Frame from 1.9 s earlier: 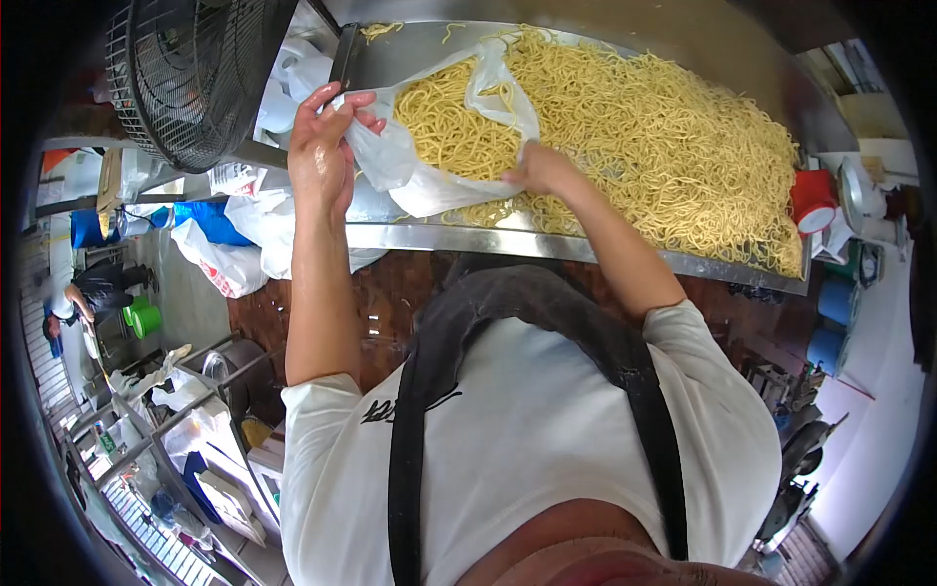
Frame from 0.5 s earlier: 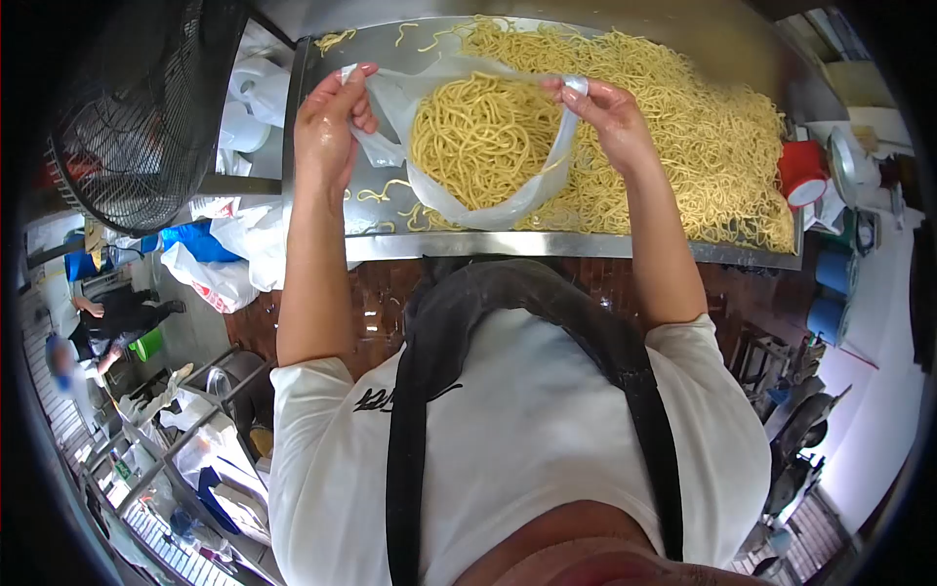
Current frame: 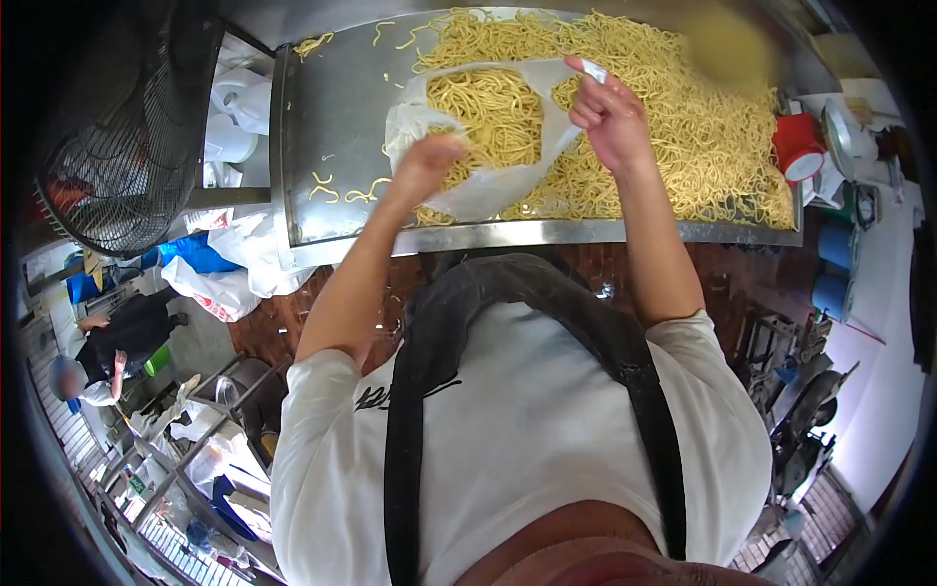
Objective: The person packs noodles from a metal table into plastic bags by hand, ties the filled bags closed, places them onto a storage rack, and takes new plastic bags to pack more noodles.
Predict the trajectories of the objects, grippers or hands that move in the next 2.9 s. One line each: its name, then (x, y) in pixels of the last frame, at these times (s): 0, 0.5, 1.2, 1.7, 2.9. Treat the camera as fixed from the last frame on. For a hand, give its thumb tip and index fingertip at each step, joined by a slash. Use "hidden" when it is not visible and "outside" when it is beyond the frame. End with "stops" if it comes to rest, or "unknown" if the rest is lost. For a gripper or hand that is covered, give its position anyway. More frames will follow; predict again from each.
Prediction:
white plastic bag: (480, 135) (477, 145) (499, 154) (506, 151) (473, 116)
left hand: (458, 149)/(457, 150) (408, 108)/(406, 88) (355, 92)/(373, 103) (446, 163)/(424, 156) (395, 119)/(394, 119)
right hand: (587, 84)/(568, 61) (584, 101)/(566, 83) (610, 96)/(598, 80) (594, 102)/(585, 92) (565, 46)/(551, 38)

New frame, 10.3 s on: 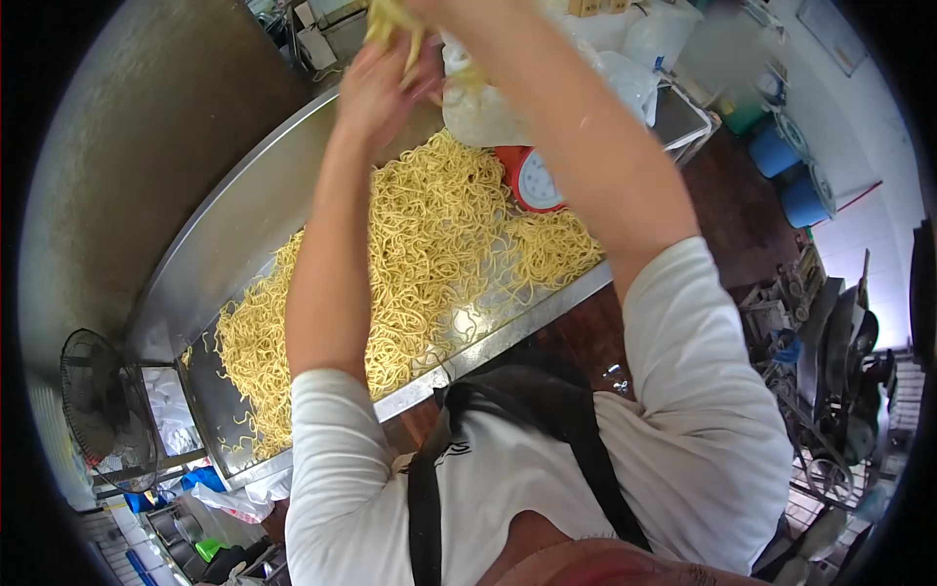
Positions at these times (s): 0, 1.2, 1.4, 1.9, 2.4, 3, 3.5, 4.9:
white plastic bag: (480, 105) (480, 105) (480, 105) (480, 105) (480, 105) (489, 80) (505, 77) (519, 79)
left hand: (384, 73)/(391, 65) (374, 212)/(360, 192) (470, 167)/(461, 154) (410, 250)/(410, 253) (379, 196)/(363, 183) outside/(435, 11) (446, 16)/(443, 30) (462, 34)/(454, 40)
right hand: outside (510, 225)/(515, 201) (463, 167)/(479, 142) (425, 152)/(425, 162) (461, 183)/(469, 177) (462, 41)/(468, 37) (549, 63)/(564, 54) (522, 36)/(520, 23)

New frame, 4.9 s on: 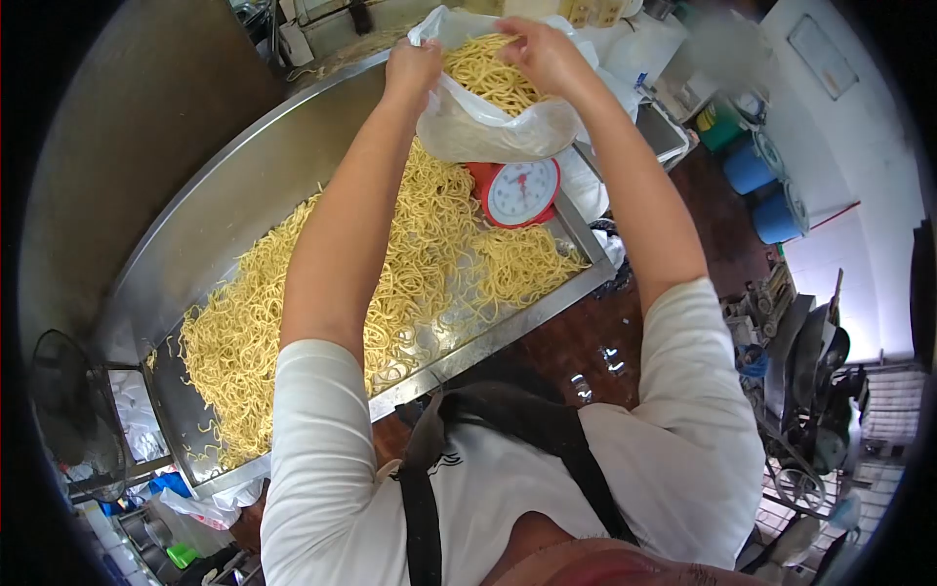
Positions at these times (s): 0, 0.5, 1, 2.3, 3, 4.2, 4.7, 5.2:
white plastic bag: (498, 95) (503, 88) (424, 188) (412, 320) (359, 317) (349, 255) (347, 237) (319, 165)
left hand: (442, 42)/(433, 48) (421, 53)/(423, 53) (282, 123)/(294, 140) (370, 343)/(336, 321) (267, 293)/(271, 287) (261, 153)/(285, 163) (278, 187)/(277, 175) (316, 226)/(322, 207)
right hand: (505, 49)/(505, 34) outside/(557, 4) outside (427, 268)/(427, 261) (250, 274)/(241, 259) (354, 209)/(350, 190) (292, 221)/(293, 173) (309, 212)/(295, 208)

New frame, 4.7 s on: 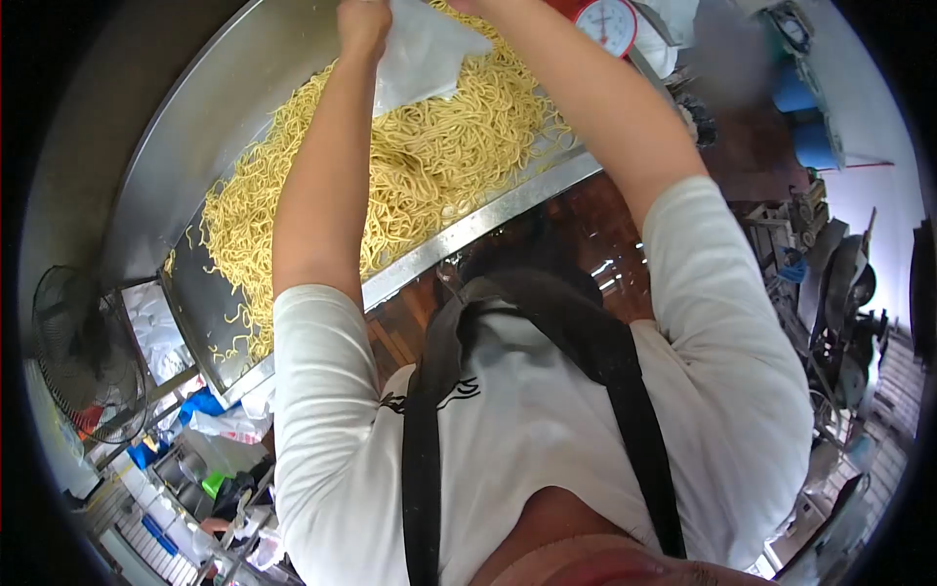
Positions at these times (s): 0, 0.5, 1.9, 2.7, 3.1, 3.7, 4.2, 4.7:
white plastic bag: (422, 51) outside (713, 151) (662, 118) (662, 118) (662, 118) hidden hidden
white plastic bag: outside outside outside outside outside (633, 184) (415, 370) (310, 301)
pile of yellow noodles: (410, 154) (410, 154) (410, 154) (410, 154) (410, 154) (410, 154) (410, 154) (371, 147)
left hand: outside outside (725, 138)/(727, 109) outside outside (568, 271)/(559, 262) (440, 436)/(429, 424) (224, 294)/(219, 286)
right hand: outside outside (755, 138)/(760, 140) (736, 41)/(738, 32) outside (710, 178)/(685, 161) (454, 146)/(425, 88) (423, 109)/(406, 85)

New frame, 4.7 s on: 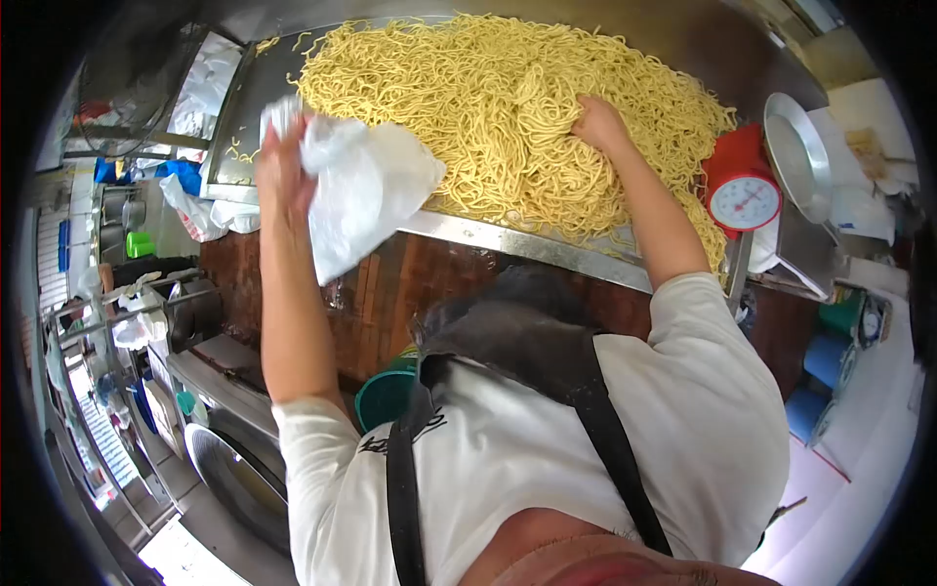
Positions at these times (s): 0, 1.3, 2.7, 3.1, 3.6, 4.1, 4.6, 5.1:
white plastic bag: (359, 188) (283, 37) (260, 48) (253, 56) (249, 58) (262, 56) (266, 67) (270, 73)
pile of yellow noodles: (512, 117) (485, 90) (441, 101) (417, 93) (432, 104) (396, 89) (396, 89) (422, 104)
left hand: (299, 118)/(300, 107) (352, 149)/(360, 140) (270, 99)/(273, 87) (272, 119)/(272, 103) (272, 124)/(272, 110) (272, 122)/(272, 109) (272, 129)/(276, 122) (269, 131)/(279, 128)
right hand: (575, 128)/(580, 99) (376, 67)/(401, 42) (365, 83)/(363, 74) (381, 118)/(370, 116) (382, 68)/(382, 70) (408, 35)/(416, 39) outside (337, 129)/(338, 127)

